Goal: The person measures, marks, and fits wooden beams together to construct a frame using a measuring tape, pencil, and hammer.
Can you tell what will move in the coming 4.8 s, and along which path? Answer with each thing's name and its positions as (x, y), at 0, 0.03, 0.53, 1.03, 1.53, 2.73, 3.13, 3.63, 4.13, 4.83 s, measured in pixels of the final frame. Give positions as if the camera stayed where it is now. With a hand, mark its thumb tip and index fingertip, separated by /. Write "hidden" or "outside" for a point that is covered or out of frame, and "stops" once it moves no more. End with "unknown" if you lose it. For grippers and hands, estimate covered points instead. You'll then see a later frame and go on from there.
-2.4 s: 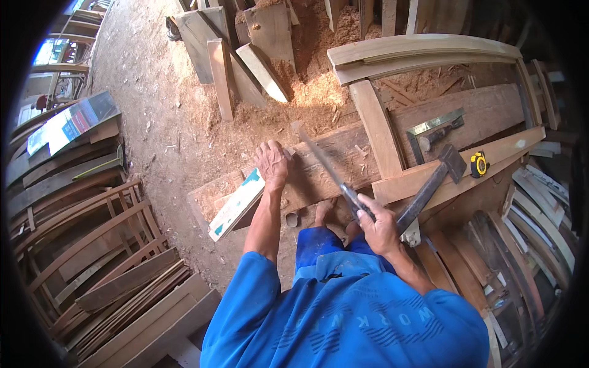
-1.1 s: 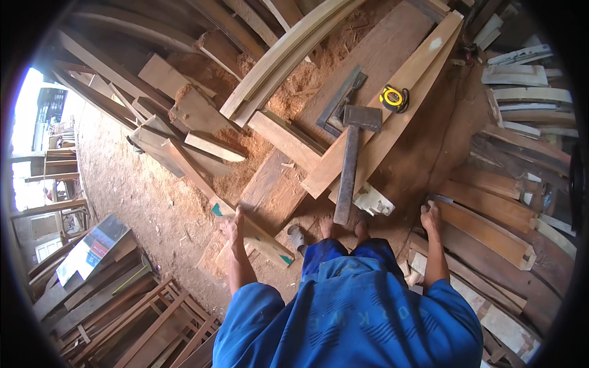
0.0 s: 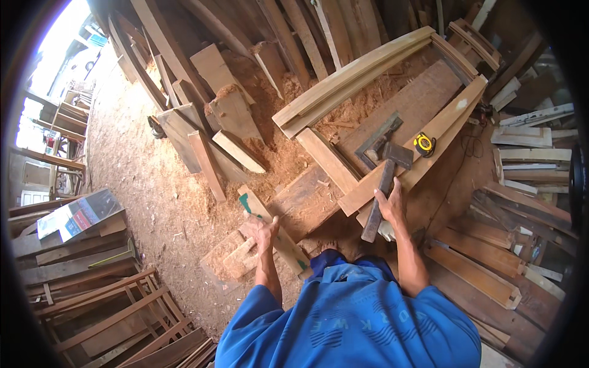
short plank with green paint: (275, 232) (277, 230) (286, 220) (316, 185) (317, 173) (317, 153) (317, 154) (315, 153) (321, 158) (316, 156)
long grooved wooden beam: (354, 70) (354, 70) (354, 70) (354, 70) (354, 70) (345, 71) stops
left hand: (277, 218)/(247, 216) (279, 214)/(248, 212) (291, 209)/(260, 197) (324, 169)/(298, 154) (316, 149)/(294, 143) (281, 117)/(275, 115) (280, 118)/(274, 115) (285, 122)/(275, 114) (275, 127)/(266, 132) (326, 176)/(328, 180)
right hand: (376, 191)/(396, 176) (376, 191)/(395, 176) (394, 194)/(405, 182) (423, 194)/(424, 186) (406, 175)/(404, 161) (330, 185)/(339, 154) (329, 183)/(336, 152) (322, 179)/(330, 151) (359, 180)/(356, 166) (371, 212)/(366, 189)

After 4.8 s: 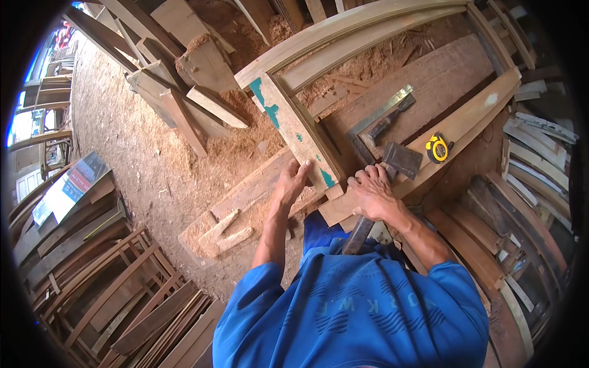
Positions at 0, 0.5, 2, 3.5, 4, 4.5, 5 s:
short plank with green paint: (296, 134) (296, 135) (297, 139) (306, 145) stops
large dark hammer: (382, 189) (382, 189) (382, 191) (395, 202) (363, 201) (406, 226) (407, 219)
long grooved wooden beam: (341, 25) (341, 25) (341, 25) (318, 39) (332, 36) (358, 29) (363, 20)
long wooden beam with white patch: (433, 152) (431, 153) (438, 139) stops
left hand: (307, 161)/(311, 161) (295, 153)/(280, 158) (282, 129)/(246, 120) (274, 80)/(253, 64) (266, 76)/(259, 67) (267, 87)/(264, 70) (264, 87)/(260, 71)
right hand: (356, 211)/(354, 183) (358, 206)/(366, 182) (369, 195)/(370, 205) (385, 207)/(387, 203) (356, 208)/(362, 206) (405, 217)/(403, 216) (406, 206)/(404, 207)

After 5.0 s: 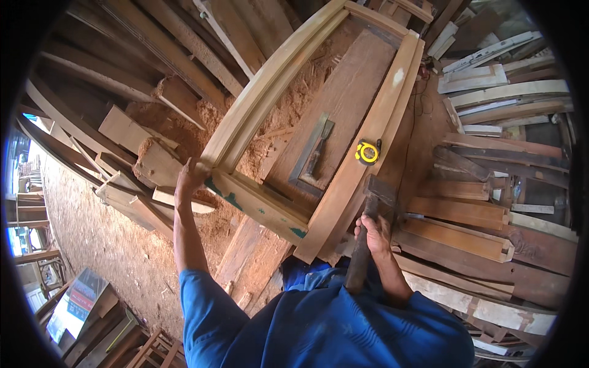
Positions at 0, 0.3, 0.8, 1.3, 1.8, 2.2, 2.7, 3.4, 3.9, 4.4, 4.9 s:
large dark hammer: (369, 224) (397, 164) (391, 119) stops
yellow tape measure: (368, 152) (368, 152) (368, 152) (368, 152) (356, 171) (318, 235) (372, 259) (363, 259) (374, 231) (407, 102) (389, 77)
left hand: (208, 173)/(199, 160) (213, 181)/(201, 169) (270, 225)/(247, 224) (280, 226)/(261, 224) (258, 195)/(248, 187) (305, 227)/(307, 226) (194, 166)/(193, 165) (191, 168)/(188, 164) (232, 152)/(223, 146) (356, 174)/(330, 156) (349, 171)/(323, 157)
right hand: (363, 214)/(363, 216) (390, 157)/(391, 160) (378, 112)/(382, 112) (378, 126)/(392, 106) (349, 182)/(356, 157) (313, 244)/(316, 209) (369, 265)/(367, 248) (360, 265)/(358, 250) (370, 239)/(368, 220) (399, 109)/(404, 94) (382, 83)/(384, 68)

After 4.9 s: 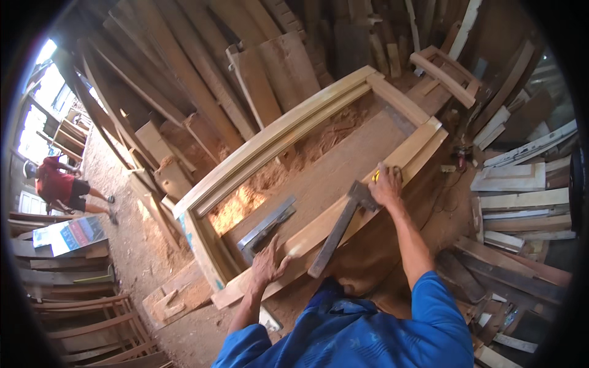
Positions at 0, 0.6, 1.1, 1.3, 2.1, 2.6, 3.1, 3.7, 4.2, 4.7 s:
yellow tape measure: (377, 177) (433, 159) (443, 139) (442, 139) (420, 103) stops
long grooved wooden beam: (271, 132) (283, 131) (288, 133) (285, 136) (283, 145) (285, 144) (286, 149) stops
long wooden beam with white patch: (327, 221) (327, 221) (388, 182) (391, 175) (390, 176) (390, 176) (390, 176) (389, 198) (384, 213) (369, 234)
short plain plank with tenons: (399, 99) (399, 99) (399, 99) (399, 99) (393, 103) (396, 104) (392, 101) (395, 98) (383, 114) (384, 120)
left hand: (289, 259)/(274, 237) (297, 125)/(286, 110) (320, 118)/(306, 102) (319, 120)/(304, 104) (331, 115)/(315, 94) (332, 111)/(317, 96) (335, 114)/(320, 97) (419, 176)/(408, 154) (420, 171)/(410, 146) (422, 166)/(406, 146)
right hand: (371, 182)/(380, 164) (425, 155)/(433, 154) (435, 139)/(438, 136) (437, 141)/(440, 136) (388, 107)/(394, 96) (392, 111)/(398, 101) (389, 102)/(396, 95) (388, 98)/(396, 92) (385, 117)/(381, 99) (414, 104)/(418, 95)

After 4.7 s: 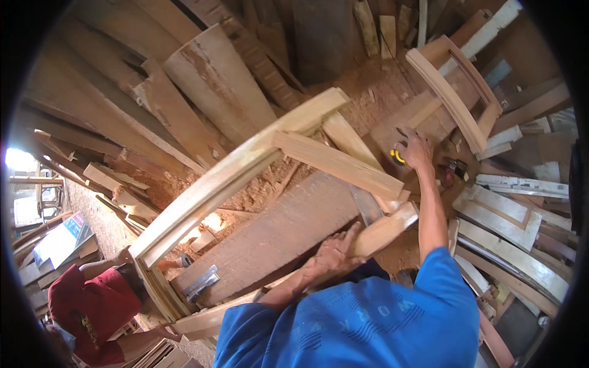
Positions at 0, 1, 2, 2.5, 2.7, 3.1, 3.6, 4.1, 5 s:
short plain plank with tenons: (339, 165) (329, 158) (338, 165) (338, 165) (338, 165) (338, 165) (338, 165) (338, 165) (302, 223)
metal try square: (199, 281) (199, 281) (199, 281) (199, 281) (205, 279) (200, 279) (153, 255) (405, 109) (412, 119)
dark pencil: hidden hidden hidden (233, 257) (245, 250) (246, 251) (232, 279) hidden hidden
left hand: (362, 258)/(353, 222) (227, 268)/(213, 265) (176, 283)/(175, 281) (188, 280)/(186, 277) (192, 293)/(188, 294) (188, 291)/(182, 289) (186, 292)/(179, 287) (318, 192)/(310, 162) (292, 232)/(295, 217)
right hand: (390, 148)/(401, 128) (331, 193)/(325, 176) (238, 267)/(232, 254) (232, 264)/(230, 258) (243, 256)/(247, 248) (246, 257)/(248, 249) (233, 289)/(223, 266) (396, 158)/(399, 151) (387, 165)/(394, 136)

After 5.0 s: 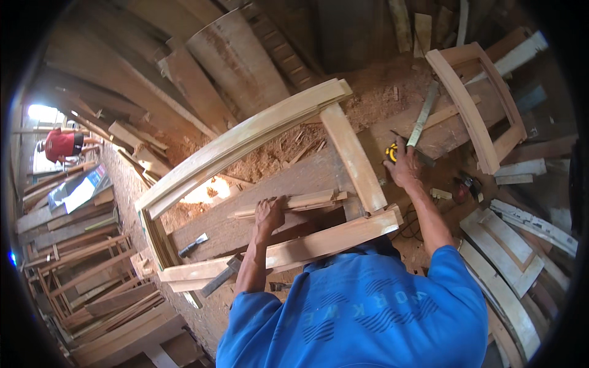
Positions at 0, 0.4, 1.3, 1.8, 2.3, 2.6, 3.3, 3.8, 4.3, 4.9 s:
yellow tape measure: (394, 152) (382, 157) (294, 220) (326, 194) (331, 193) (331, 194) (333, 186) (358, 159) (363, 165) (363, 165)
short plain plank with tenons: (289, 203) (273, 200) (282, 211) (282, 211) (282, 211) (282, 211) (282, 211) (282, 211) (282, 209) (290, 187)
metal try square: (421, 120) (421, 120) (421, 120) (421, 120) (421, 120) (421, 120) (421, 120) (421, 120) (422, 123) (426, 130)
left hand: (279, 210)/(285, 197) (270, 209)/(274, 195) (283, 221)/(284, 218) (238, 224)/(238, 225) (238, 224)/(238, 224) (238, 224)/(238, 225) (235, 217)/(228, 213) (207, 233)/(198, 232) (269, 219)/(257, 198) (295, 206)/(279, 183)
right hand: (386, 166)/(399, 137) (392, 145)/(375, 141) (296, 231)/(288, 209) (331, 204)/(321, 186) (338, 204)/(330, 186) (336, 205)/(330, 186) (338, 196)/(332, 173) (361, 165)/(359, 142) (408, 151)/(414, 145) (402, 155)/(414, 153)

